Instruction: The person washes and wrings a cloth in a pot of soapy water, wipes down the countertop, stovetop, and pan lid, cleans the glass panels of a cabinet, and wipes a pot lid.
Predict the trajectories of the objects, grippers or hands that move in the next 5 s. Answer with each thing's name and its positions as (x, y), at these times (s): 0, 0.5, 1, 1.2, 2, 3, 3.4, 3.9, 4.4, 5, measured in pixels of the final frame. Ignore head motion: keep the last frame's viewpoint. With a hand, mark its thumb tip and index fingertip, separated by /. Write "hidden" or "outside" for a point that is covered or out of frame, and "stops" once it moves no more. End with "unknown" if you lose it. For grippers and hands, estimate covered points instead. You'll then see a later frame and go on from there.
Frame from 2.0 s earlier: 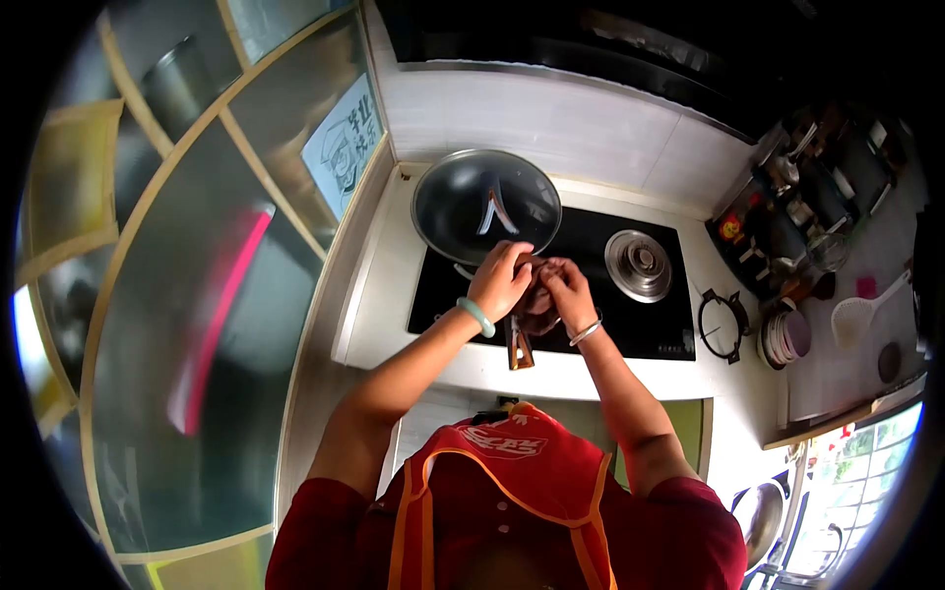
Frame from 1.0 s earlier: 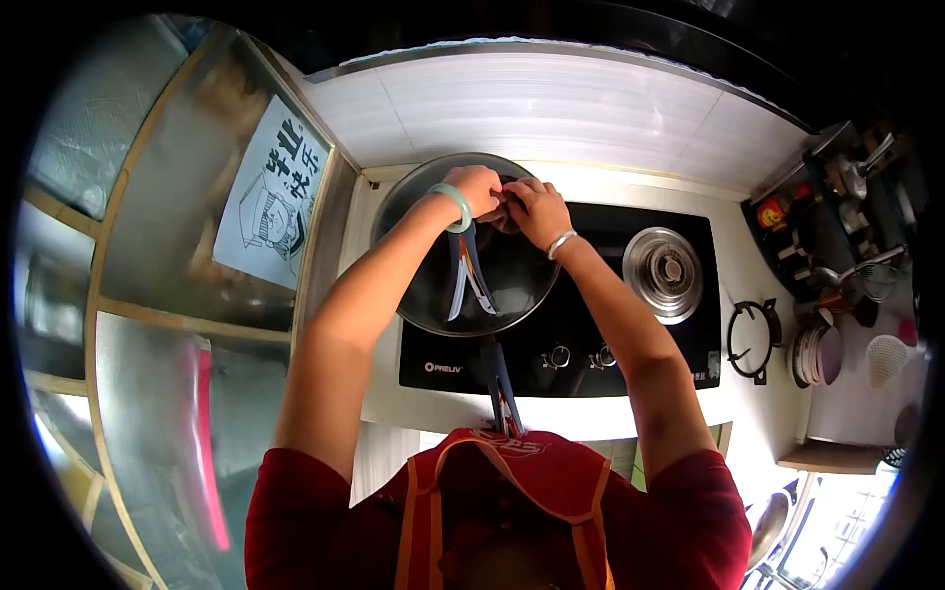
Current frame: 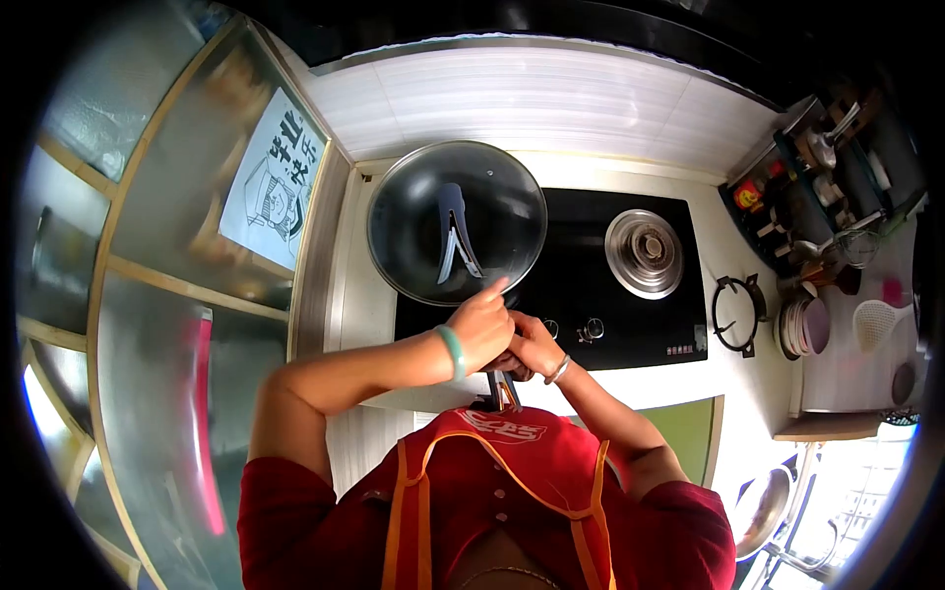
brown cleaning cloth: (508, 364) (444, 250) (412, 177) (388, 203) (445, 325) (603, 329) (617, 252) (521, 441) (663, 338) (574, 433)
glass pan lid: (456, 224) (456, 224) (446, 225) (442, 225) (434, 231) (492, 239) (535, 239) (511, 302) (532, 317) (506, 306)
black wok with long handle: (456, 232) (456, 232) (456, 232) (456, 232) (434, 238) (459, 253) stops
left hand: (494, 334)/(486, 326) (428, 236)/(424, 210) (403, 182)/(401, 166) (389, 211)/(385, 197) (455, 335)/(447, 318) (461, 224)/(461, 241) (484, 261)/(486, 271) (504, 292)/(555, 323) (523, 314)/(568, 340) (518, 308)/(565, 322)
right hand: (496, 333)/(492, 327) (443, 223)/(434, 214) (412, 172)/(413, 165) (400, 208)/(399, 196) (450, 334)/(451, 316) (620, 319)/(611, 293) (625, 289)/(599, 221) (548, 458)/(524, 443) (682, 357)/(682, 335) (591, 448)/(575, 441)

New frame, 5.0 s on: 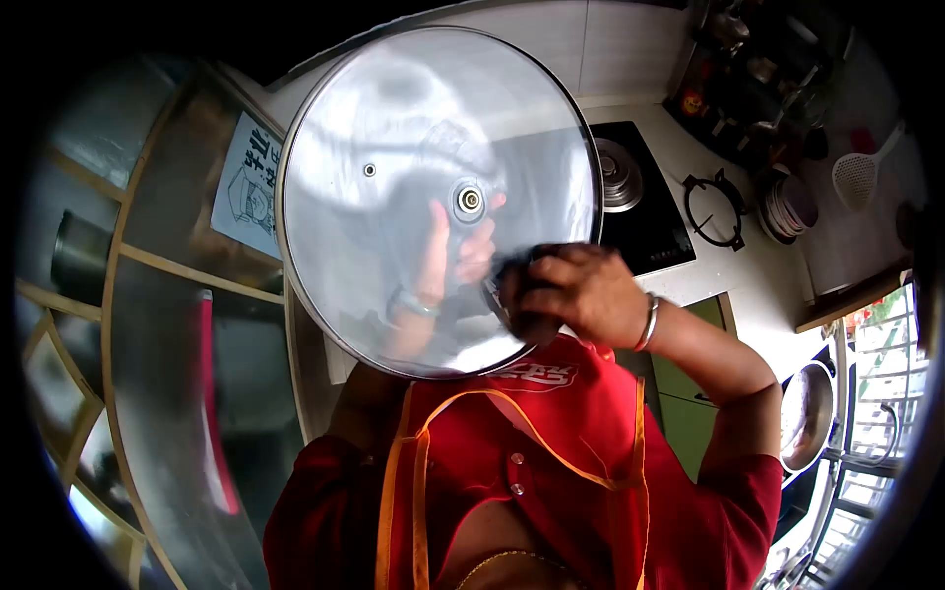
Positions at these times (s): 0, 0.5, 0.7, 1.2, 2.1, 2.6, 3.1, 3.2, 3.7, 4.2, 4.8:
brown cleaning cloth: (527, 292) (464, 325) (428, 343) (610, 255) (530, 312) (497, 330) (557, 306) (593, 295) (476, 325) (360, 363) (246, 309)
glass pan lid: (442, 202) (460, 189) (462, 198) (487, 190) (406, 186) (414, 181) stops
left hand: (448, 197)/(498, 203) (454, 205)/(507, 210) (451, 220)/(505, 221) (438, 201)/(457, 221) (413, 172)/(399, 169) (421, 166)/(407, 163) (384, 226)/(379, 214) (399, 279)/(396, 272) (464, 347)/(455, 334) (351, 364)/(347, 356) (200, 296)/(206, 303)
right hand: (554, 309)/(529, 298) (566, 223)/(541, 166) (492, 357)/(450, 349) (632, 250)/(617, 241) (489, 303)/(503, 298) (459, 318)/(476, 320) (545, 289)/(553, 283) (591, 270)/(595, 266) (489, 338)/(476, 311) (362, 346)/(362, 346) (251, 270)/(256, 272)

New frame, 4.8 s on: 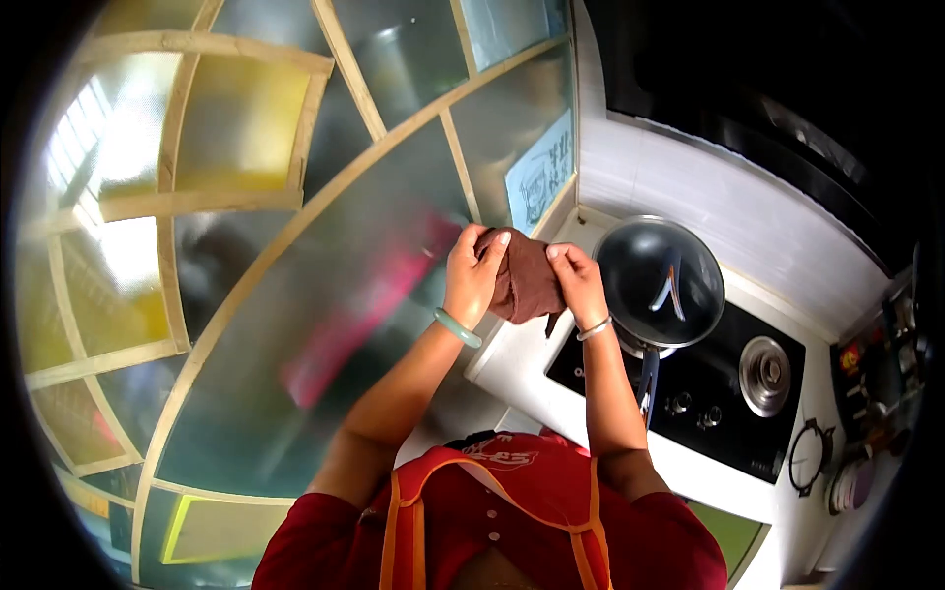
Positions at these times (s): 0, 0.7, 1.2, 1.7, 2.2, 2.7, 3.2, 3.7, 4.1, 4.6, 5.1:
brown cleaning cloth: (521, 277) (504, 148) (457, 136) (522, 178) (529, 143) (549, 183) (538, 36) (548, 225) (565, 50) (587, 145) (538, 260)
left hand: (503, 231)/(493, 239) (479, 132)/(489, 102) (532, 147)/(510, 120) (520, 190)/(521, 165) (521, 160)/(522, 140) (545, 205)/(545, 186) (532, 64)/(530, 38) (544, 240)/(548, 228) (559, 84)/(561, 71) (582, 158)/(581, 145) (537, 281)/(540, 270)
right hand: (549, 252)/(545, 255) (501, 125)/(512, 115) (468, 166)/(474, 143) (481, 192)/(490, 171) (481, 145)/(493, 117) (505, 186)/(519, 167) (493, 60)/(510, 34) (543, 239)/(546, 221) (539, 80)/(544, 59) (559, 150)/(566, 141) (520, 264)/(511, 256)

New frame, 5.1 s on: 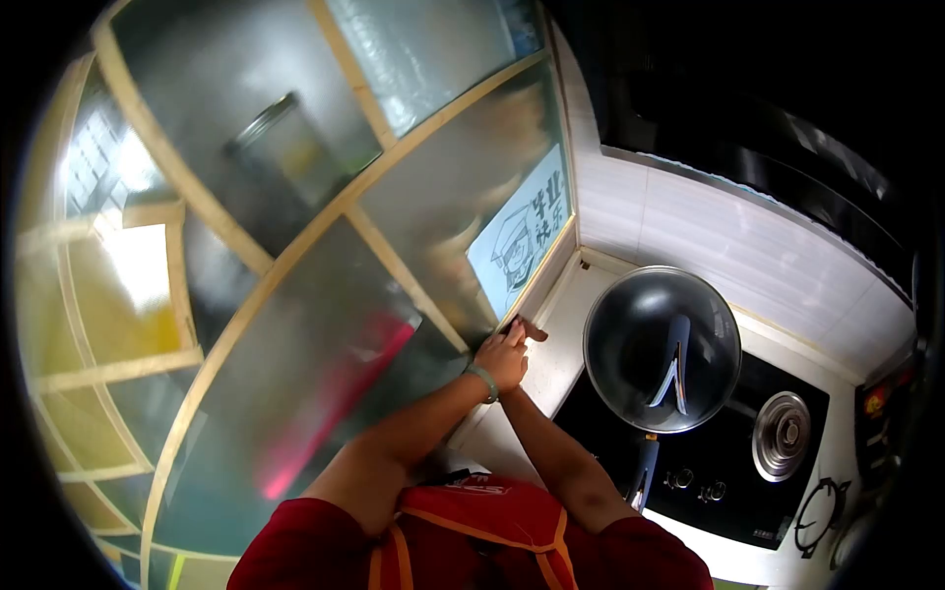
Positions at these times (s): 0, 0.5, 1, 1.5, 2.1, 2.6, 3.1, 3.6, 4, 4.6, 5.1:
brown cleaning cloth: (524, 329) (472, 412) (326, 401) (282, 220) (442, 393) (293, 314) (154, 492) (168, 550) (339, 204) (212, 243) (115, 454)
left hand: (520, 358)/(524, 343) (478, 433)/(465, 395) (295, 433)/(287, 431) (280, 313)/(263, 263) (435, 428)/(437, 402) (325, 405)/(294, 363) (229, 546)/(193, 554) (232, 558)/(203, 571) (363, 318)/(341, 260) (266, 369)/(223, 318) (193, 517)/(148, 510)
right hand: (504, 332)/(496, 321) (473, 386)/(480, 373) (348, 343)/(379, 331) (287, 249)/(290, 192) (450, 389)/(459, 372) (286, 331)/(298, 274) (187, 542)/(152, 524) (200, 568)/(178, 559) (340, 243)/(331, 192) (223, 290)/(204, 224) (144, 497)/(109, 468)

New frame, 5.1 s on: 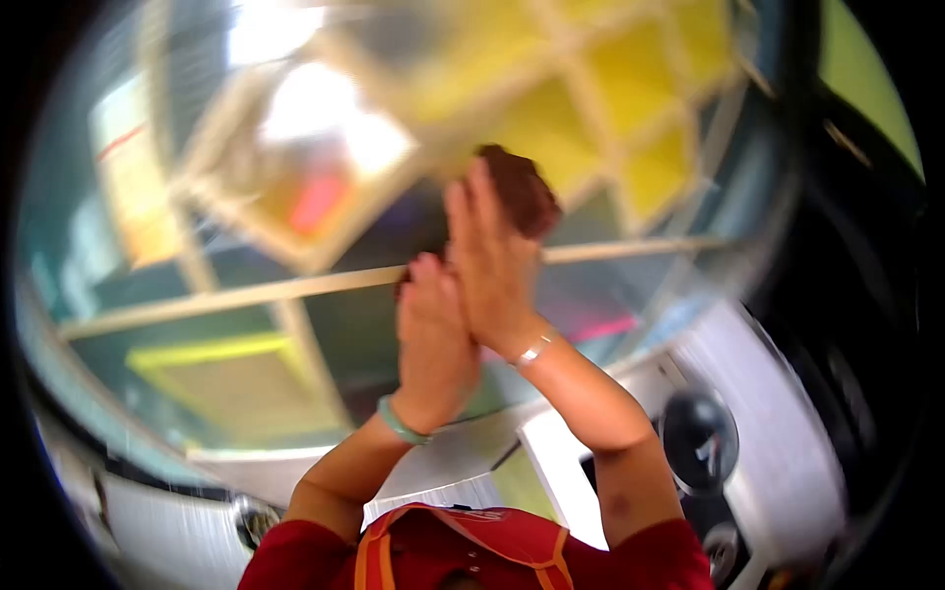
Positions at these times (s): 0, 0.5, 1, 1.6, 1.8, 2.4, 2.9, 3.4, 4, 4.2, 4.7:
brown cleaning cloth: (509, 196) (85, 300) (67, 336) (571, 208) (666, 218) (674, 221) (679, 220) (667, 239) (665, 240) (670, 226) (664, 241)
left hand: (464, 321)/(440, 269) (151, 365)/(109, 353) (121, 387)/(95, 373) (549, 286)/(556, 240) (637, 273)/(651, 237) (647, 279)/(657, 244) (646, 284)/(657, 246) (641, 294)/(653, 255) (640, 295)/(652, 255) (648, 290)/(658, 247) (647, 290)/(662, 250)
right hand: (436, 254)/(453, 187) (93, 354)/(73, 322) (85, 374)/(81, 355) (557, 245)/(562, 204) (644, 243)/(660, 210) (658, 244)/(668, 212) (660, 250)/(670, 219) (659, 259)/(665, 231) (655, 262)/(660, 235) (658, 255)/(668, 228) (661, 250)/(667, 229)

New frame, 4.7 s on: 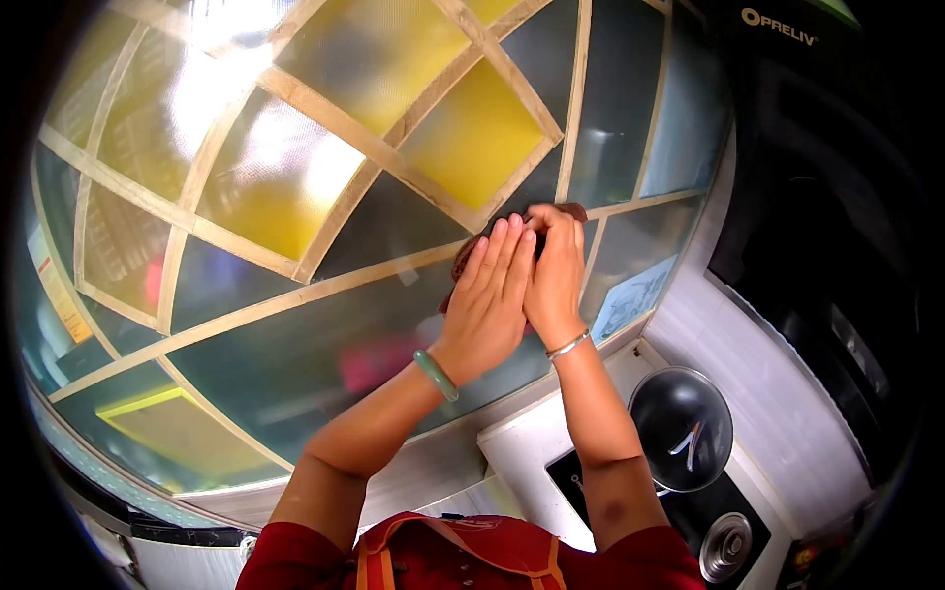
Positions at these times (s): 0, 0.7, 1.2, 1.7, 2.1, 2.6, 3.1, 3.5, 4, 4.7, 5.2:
brown cleaning cloth: (529, 224) (529, 224) (531, 223) (541, 247) (403, 189) (491, 45) (641, 166) (482, 226) (83, 349) (81, 424) (419, 290)
right hand: (529, 236)/(530, 208) (524, 237)/(528, 206) (526, 236)/(527, 207) (513, 274)/(538, 237) (352, 249)/(359, 173) (453, 98)/(468, 34) (630, 177)/(637, 154) (456, 246)/(485, 197) (90, 397)/(68, 361) (96, 453)/(83, 434) (405, 324)/(399, 297)

